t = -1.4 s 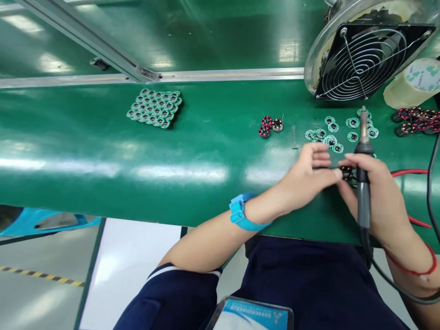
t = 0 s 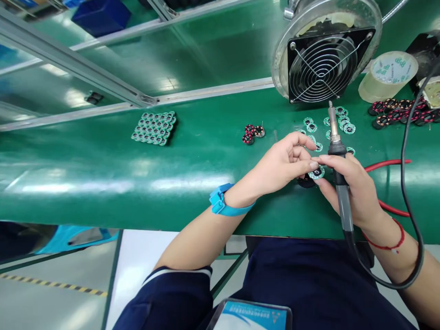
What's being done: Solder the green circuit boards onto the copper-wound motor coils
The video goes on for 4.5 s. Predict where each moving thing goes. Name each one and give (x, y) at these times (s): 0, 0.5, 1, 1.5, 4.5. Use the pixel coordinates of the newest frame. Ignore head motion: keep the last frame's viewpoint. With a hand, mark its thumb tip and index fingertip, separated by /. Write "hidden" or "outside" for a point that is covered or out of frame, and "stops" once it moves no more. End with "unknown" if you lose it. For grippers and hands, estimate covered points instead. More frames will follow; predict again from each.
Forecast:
soldering iron: (338, 163) (342, 160) (351, 154) (323, 170) (335, 172)
round green circuit board: (316, 171) (318, 169) (325, 165) (301, 175) (304, 173)
left hand: (322, 163)/(313, 150) (302, 178)/(313, 163) (307, 180)/(310, 173) (295, 179)/(299, 170) (294, 175)/(296, 178)
right hand: (317, 181)/(319, 158) (318, 180)/(322, 154) (323, 178)/(335, 145) (308, 185)/(307, 157) (328, 187)/(338, 159)

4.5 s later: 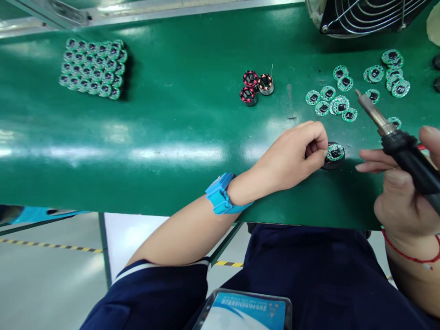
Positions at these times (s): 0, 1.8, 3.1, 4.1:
soldering iron: (407, 154) (401, 157) (410, 151) (360, 150)
left hand: (315, 152)/(322, 157) (315, 151)/(319, 159) (314, 151)/(317, 159) (326, 157)/(328, 161)
right hand: (378, 174)/(434, 132) (376, 178)/(406, 140) (382, 172)/(427, 129) (335, 166)/(340, 133)

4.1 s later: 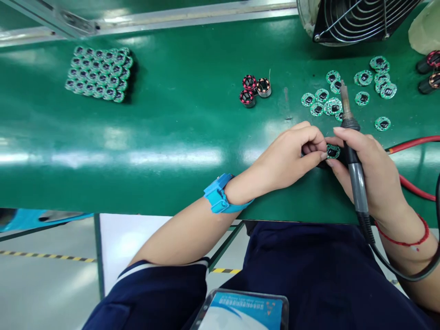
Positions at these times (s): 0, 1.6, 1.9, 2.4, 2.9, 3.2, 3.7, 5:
soldering iron: (352, 147) hidden (384, 164) (380, 165) (387, 145) (357, 141) (374, 143) (376, 160)
copper-wound motor coil: (329, 155) (328, 153) (327, 154) (327, 154) (328, 153) (326, 151) (326, 151) (339, 165)
round green circuit board: (332, 151) (330, 151) (330, 151) (330, 150) (331, 150) (331, 150) (341, 151) (339, 162)
left hand: (321, 154)/(322, 158) (314, 150)/(316, 157) (312, 149)/(314, 159) (311, 150)/(313, 159) (312, 151)/(314, 159) (312, 151)/(315, 159) (329, 158)/(337, 149) (342, 150)/(348, 150)

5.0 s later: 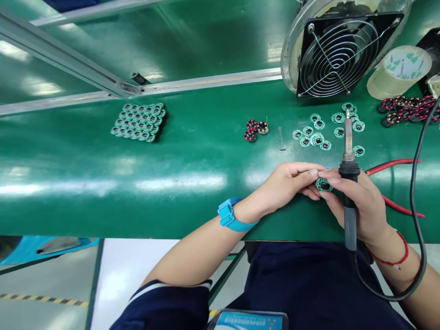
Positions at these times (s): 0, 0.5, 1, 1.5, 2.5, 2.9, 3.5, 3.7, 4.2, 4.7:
soldering iron: (349, 182) (337, 180) (395, 143) (430, 131) (341, 171) (350, 171) (352, 166) (333, 171) (352, 169) (364, 172)
copper-wound motor coil: (323, 187) (319, 181) (227, 128) stops
round green circuit board: (323, 184) (319, 178) (227, 123) stops
red copper-wound motor coil: (250, 136) (250, 136) (250, 136) (248, 136) (319, 175) (323, 176) (327, 171) (316, 176) (317, 175) hidden
round green circuit board: (298, 135) (298, 135) (298, 135) (298, 135) (298, 135) (298, 135) (298, 135) (298, 135) (299, 133) (334, 178)
left hand: (324, 175)/(331, 174) (324, 179)/(329, 177) (227, 119)/(227, 119) (256, 143)/(250, 135) (316, 174)/(308, 173) (306, 161)/(300, 167) (293, 153)/(289, 162) (287, 148)/(287, 149) (295, 136)/(298, 132) (343, 169)/(333, 155)
right hand: (323, 194)/(322, 182) (317, 190)/(315, 171) (369, 152)/(370, 128) (398, 136)/(417, 102) (315, 189)/(322, 162) (321, 189)/(331, 162) (327, 184)/(329, 163) (319, 183)/(313, 171) (333, 182)/(330, 163) (330, 188)/(340, 169)

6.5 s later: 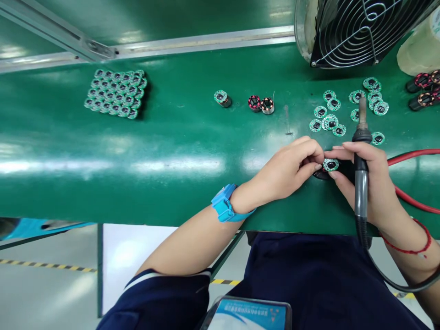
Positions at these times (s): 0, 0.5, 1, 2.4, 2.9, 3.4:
soldering iron: (362, 159) (365, 154) (362, 154) hidden (376, 194) hidden
right hand: (331, 178)/(344, 146) (330, 175)/(343, 149) (331, 172)/(337, 151) unknown

